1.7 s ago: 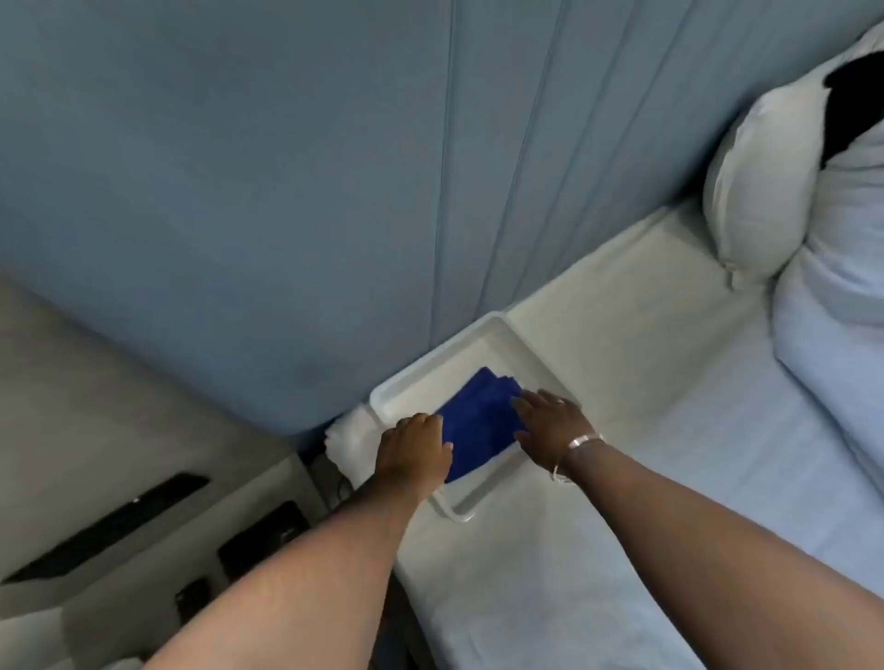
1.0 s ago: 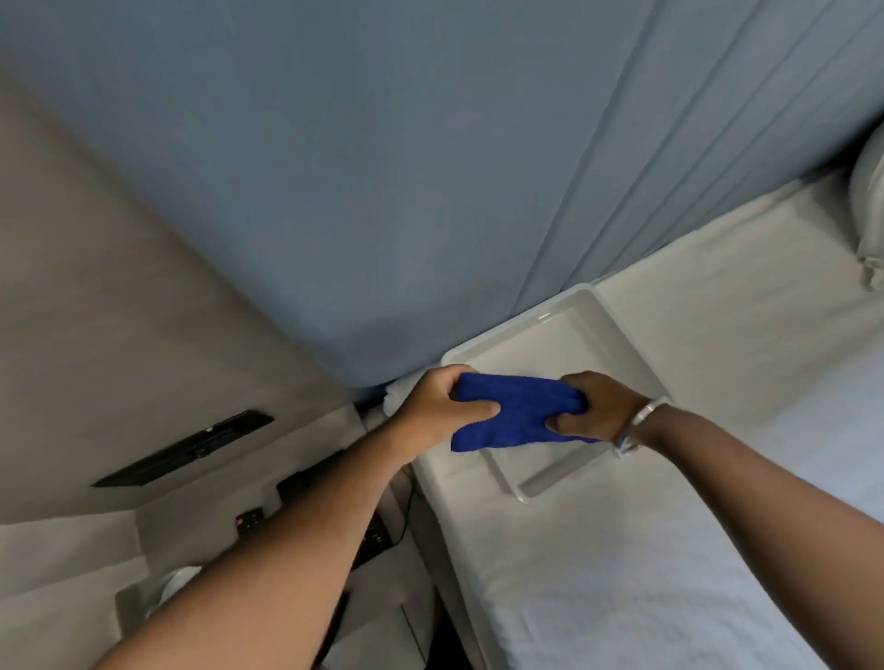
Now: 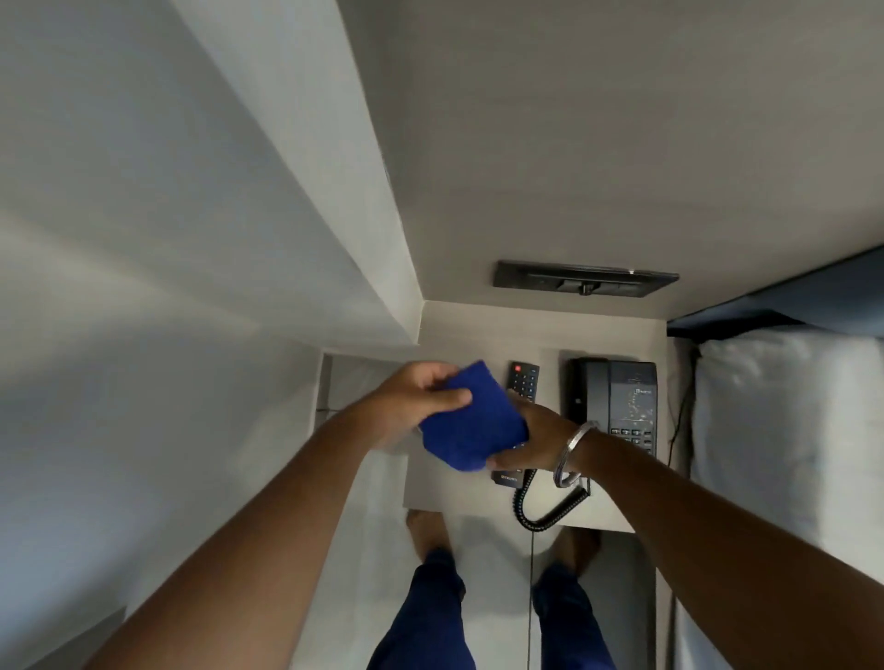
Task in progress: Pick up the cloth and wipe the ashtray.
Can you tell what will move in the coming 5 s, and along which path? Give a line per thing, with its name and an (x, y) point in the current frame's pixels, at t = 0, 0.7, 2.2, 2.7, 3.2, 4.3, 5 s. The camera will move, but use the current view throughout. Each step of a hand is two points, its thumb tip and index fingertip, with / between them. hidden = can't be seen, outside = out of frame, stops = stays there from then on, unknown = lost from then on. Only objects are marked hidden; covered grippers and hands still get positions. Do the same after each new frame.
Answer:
blue cloth: (472, 417) (529, 423) hidden hidden hidden hidden hidden
left hand: (465, 398)/(467, 386) (439, 420)/(417, 418) unknown
right hand: (488, 461)/(482, 418) (519, 433)/(534, 407) unknown

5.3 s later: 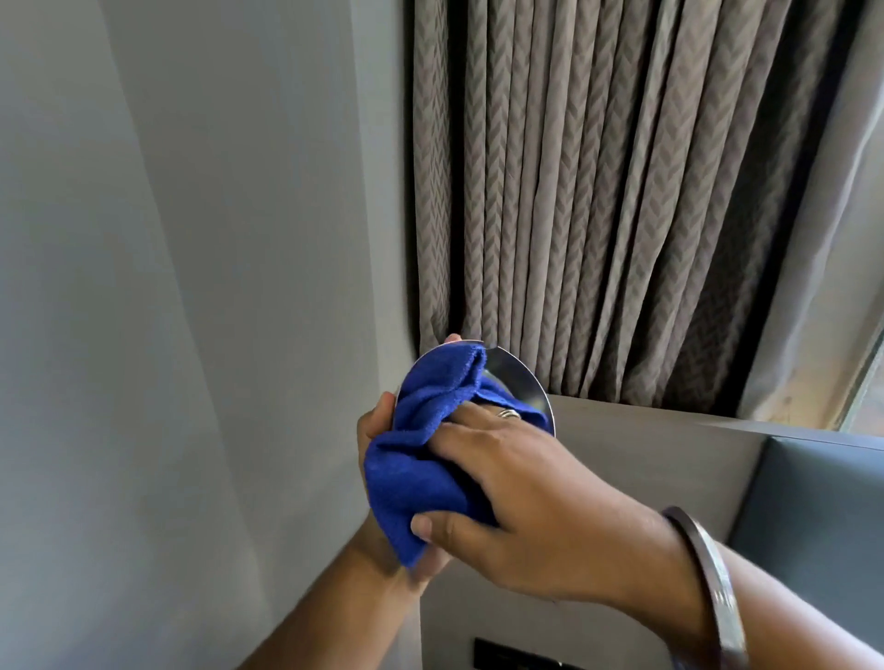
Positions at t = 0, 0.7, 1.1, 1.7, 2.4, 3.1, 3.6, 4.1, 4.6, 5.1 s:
blue cloth: (421, 442) (522, 397) (475, 498) (541, 524) (460, 487) (494, 532) (570, 462) (441, 514) (464, 444) (496, 595)
round steel ashtray: (477, 407) (486, 429) (482, 450) (487, 463) (434, 439) (451, 432) (417, 433) (455, 434) (455, 473) (491, 514)
left hand: (414, 399)/(481, 386) (452, 387)/(517, 365) (435, 419)/(494, 378) (464, 425)/(509, 400) (396, 427)/(455, 362) (458, 419)/(498, 367) (373, 401)/(436, 342) (395, 405)/(488, 413) (409, 429)/(473, 420) (452, 493)/(500, 479)
right hand: (414, 528)/(402, 462) (556, 447)/(514, 425) (526, 549)/(476, 569) (548, 489)/(482, 446) (556, 543)/(498, 548) (524, 493)/(458, 442) (591, 524)/(563, 524) (498, 562)/(503, 562) (504, 472)/(457, 443) (518, 596)/(482, 593)

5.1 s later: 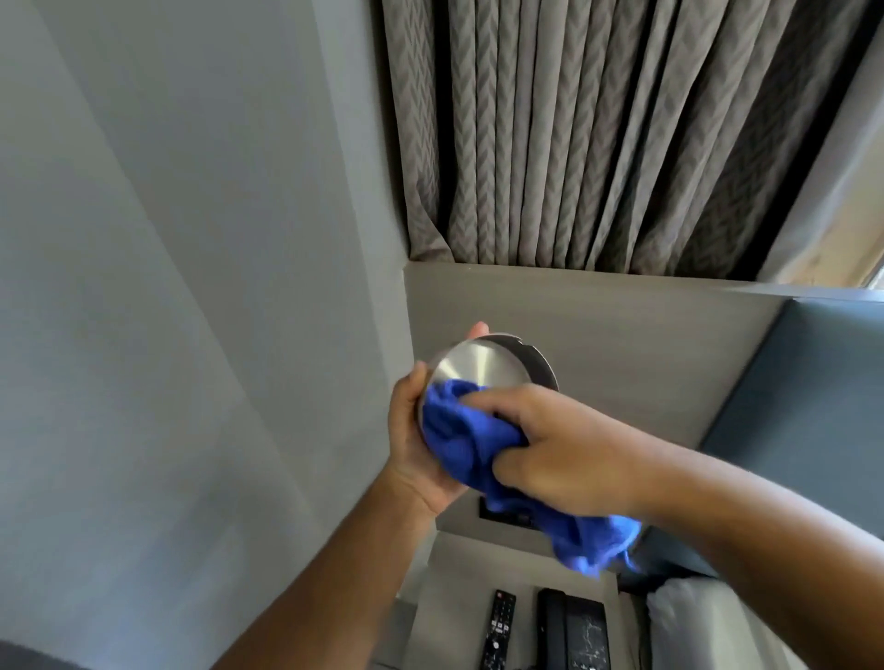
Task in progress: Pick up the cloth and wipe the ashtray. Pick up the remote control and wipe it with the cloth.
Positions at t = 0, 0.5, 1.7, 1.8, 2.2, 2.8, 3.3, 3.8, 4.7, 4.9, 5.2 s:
blue cloth: (490, 456) (540, 541) outside outside (605, 649) (503, 409) (260, 408) (374, 411) (281, 405) (365, 369) (277, 425)
round steel ashtray: (488, 387) (454, 553) (447, 608) stops
black remote control: (499, 630) (499, 630) (499, 630) (504, 634) (524, 563) (498, 504) (273, 413) (165, 404) (208, 391) (203, 407) (201, 424)
left hand: (445, 367)/(497, 353) (434, 530)/(448, 534) (523, 607)/(494, 596) (518, 613)/(495, 599) (531, 543)/(523, 539) (504, 387)/(536, 416) (193, 243)/(281, 267) (73, 283)/(175, 290) (66, 249)/(192, 253) (47, 239)/(187, 250) (70, 228)/(215, 257)
right hand: (513, 456)/(475, 454) (548, 526)/(536, 509) (589, 664)/(586, 651) (596, 668)/(592, 655) (614, 646)/(604, 625) (522, 458)/(504, 424) (321, 435)/(275, 448) (389, 385)/(376, 408) (305, 441)/(285, 433) (339, 357)/(321, 360) (285, 444)/(262, 443)

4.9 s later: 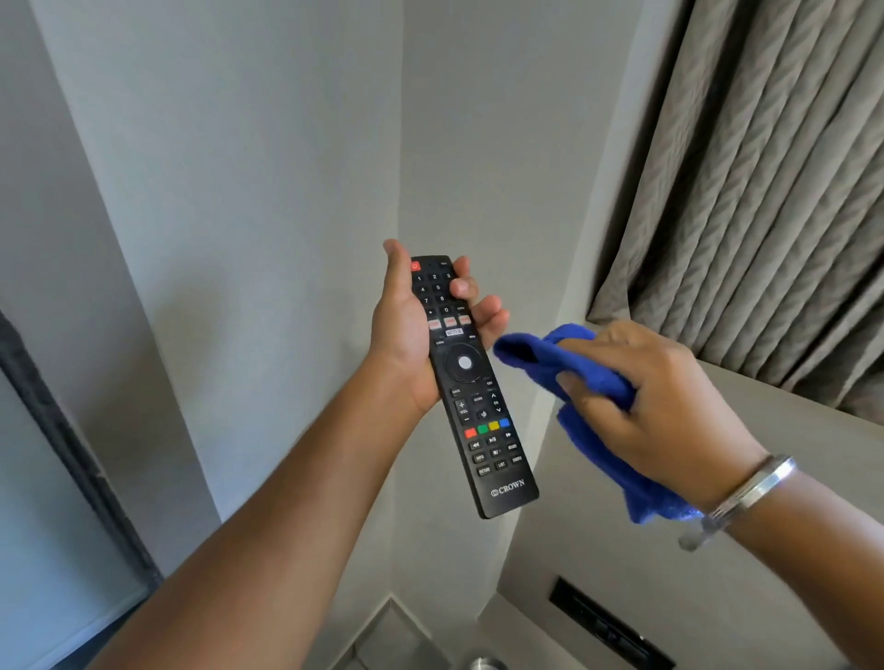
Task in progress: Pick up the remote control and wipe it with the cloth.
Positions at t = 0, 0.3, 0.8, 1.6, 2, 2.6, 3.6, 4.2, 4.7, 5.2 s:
blue cloth: (587, 401) (511, 418) (554, 415) (570, 445) (552, 450) (554, 474) (587, 478) (552, 395) (574, 403) (546, 409)
black remote control: (470, 383) (477, 394) (491, 395) (504, 387) (522, 372) (505, 373) (517, 396) (558, 398) (561, 401) (548, 410)
left hand: (398, 236)/(474, 267) (422, 234)/(497, 279) (431, 234)/(505, 278) (452, 229)/(520, 278) (456, 215)/(533, 265) (440, 216)/(514, 265) (455, 222)/(536, 275) (512, 228)/(581, 294) (496, 221)/(580, 282) (501, 236)/(568, 297)
right hand: (567, 383)/(553, 381) (513, 434)/(494, 426) (556, 425)/(526, 408) (577, 465)/(541, 445) (558, 491)/(525, 462) (558, 512)/(531, 477) (587, 483)/(550, 471) (559, 437)/(537, 401) (568, 429)/(549, 380) (553, 448)/(528, 407)

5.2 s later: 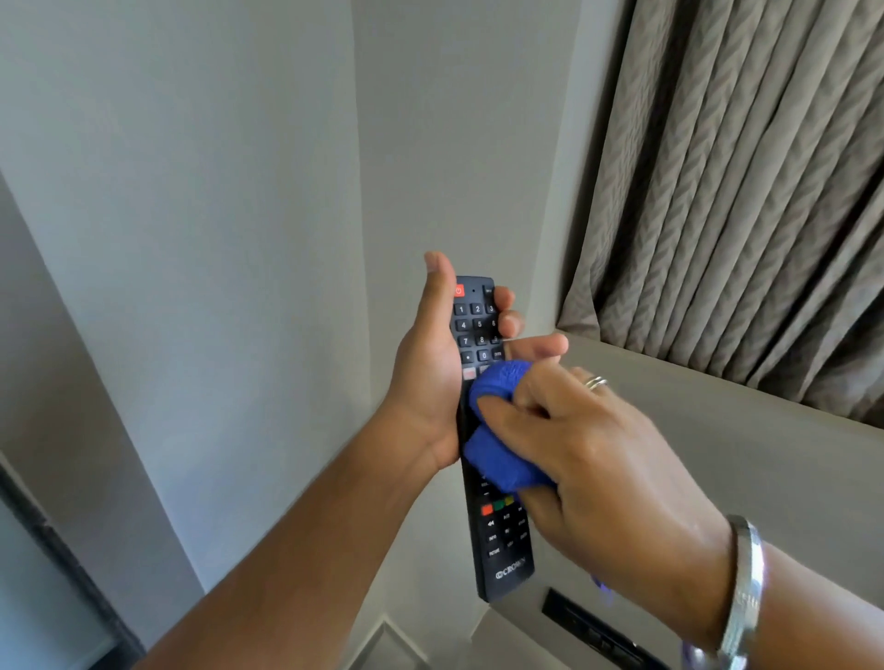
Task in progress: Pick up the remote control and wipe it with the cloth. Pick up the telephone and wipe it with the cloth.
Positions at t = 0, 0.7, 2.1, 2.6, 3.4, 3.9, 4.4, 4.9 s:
blue cloth: (500, 428) (502, 437) (543, 525) (516, 501) (590, 647) outside outside outside
black remote control: (488, 435) (472, 439) (453, 396) (463, 400) (501, 523) outside outside outside
left hand: (444, 255)/(517, 313) (442, 259)/(511, 322) (377, 234)/(460, 271) (386, 232)/(469, 276) (483, 410)/(519, 458) (557, 656)/outside (567, 668)/outside outside
right hand: (509, 469)/(481, 428) (529, 437)/(498, 415) (535, 516)/(480, 481) (504, 496)/(459, 483) (592, 619)/(562, 600) outside outside outside

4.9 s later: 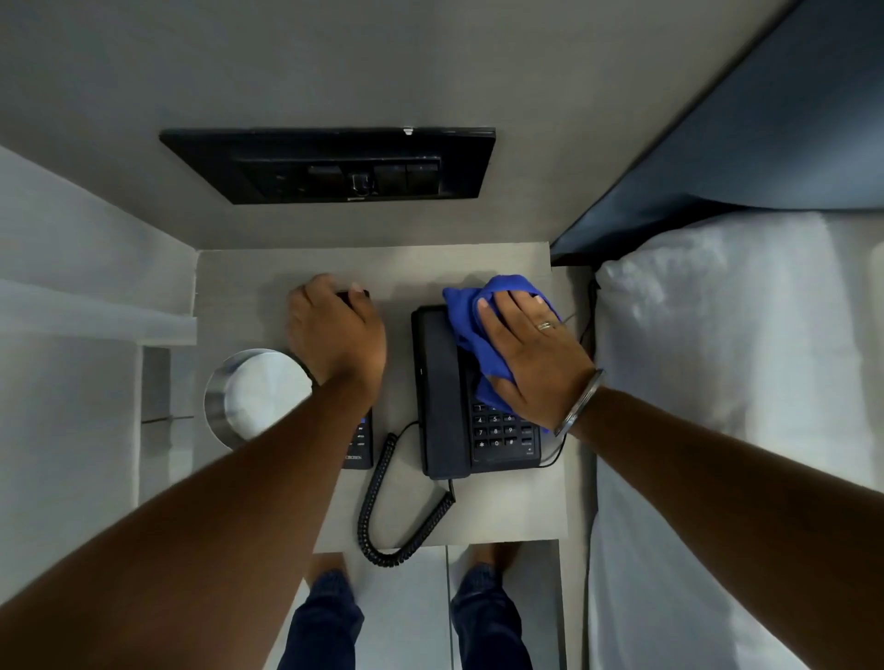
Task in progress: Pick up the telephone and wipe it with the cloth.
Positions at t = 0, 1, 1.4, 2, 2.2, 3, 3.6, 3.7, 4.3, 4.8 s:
blue cloth: (486, 325) (502, 311) (494, 363) (510, 398) (487, 413) (531, 438) (558, 500) (525, 497) (528, 404) (548, 390)
black remote control: (359, 387) (353, 356) stops
left hand: (362, 288)/(350, 285) (442, 295)/(439, 318) (443, 293)/(439, 322) (441, 291)/(437, 319) (441, 291)/(438, 318) (444, 291)/(439, 313) stops
right hand: (485, 370)/(485, 308) (502, 366)/(507, 305) (502, 402)/(497, 354) (507, 437)/(511, 399) (485, 460)/(482, 418) (547, 491)/(548, 446) (540, 542)/(540, 501) (518, 550)/(519, 498) (527, 445)/(532, 396) (560, 436)/(557, 401)

